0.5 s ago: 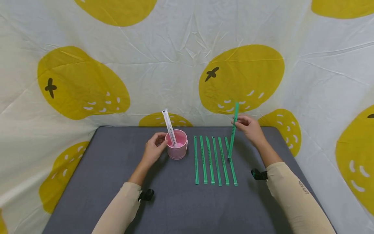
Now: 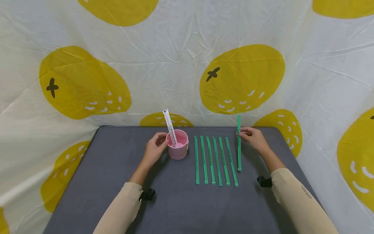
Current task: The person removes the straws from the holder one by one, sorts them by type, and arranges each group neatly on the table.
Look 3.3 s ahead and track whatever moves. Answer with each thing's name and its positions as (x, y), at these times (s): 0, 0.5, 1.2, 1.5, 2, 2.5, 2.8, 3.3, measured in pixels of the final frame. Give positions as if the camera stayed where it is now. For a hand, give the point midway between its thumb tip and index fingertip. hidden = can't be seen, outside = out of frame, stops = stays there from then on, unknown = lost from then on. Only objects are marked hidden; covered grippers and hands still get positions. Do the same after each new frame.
green wrapped straw: (239, 143) (240, 154) (239, 161) stops
right hand: (244, 132) (244, 142) (241, 150) (241, 151) (241, 151) (240, 148) (235, 142) (214, 131)

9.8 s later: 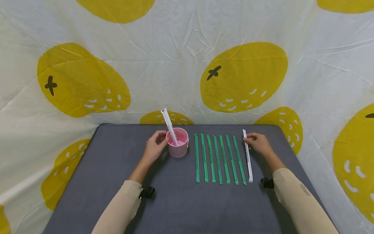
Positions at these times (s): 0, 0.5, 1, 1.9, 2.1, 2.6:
right hand: (249, 139) (247, 144) (246, 145) (248, 141) (246, 135) (227, 123)

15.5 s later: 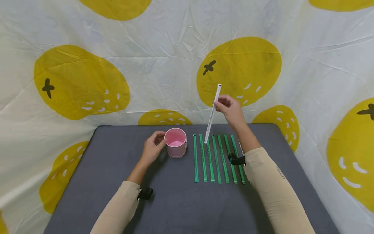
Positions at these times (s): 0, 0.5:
white wrapped straw with black tip mark: (213, 114) (230, 125)
right hand: (218, 101) (236, 112)

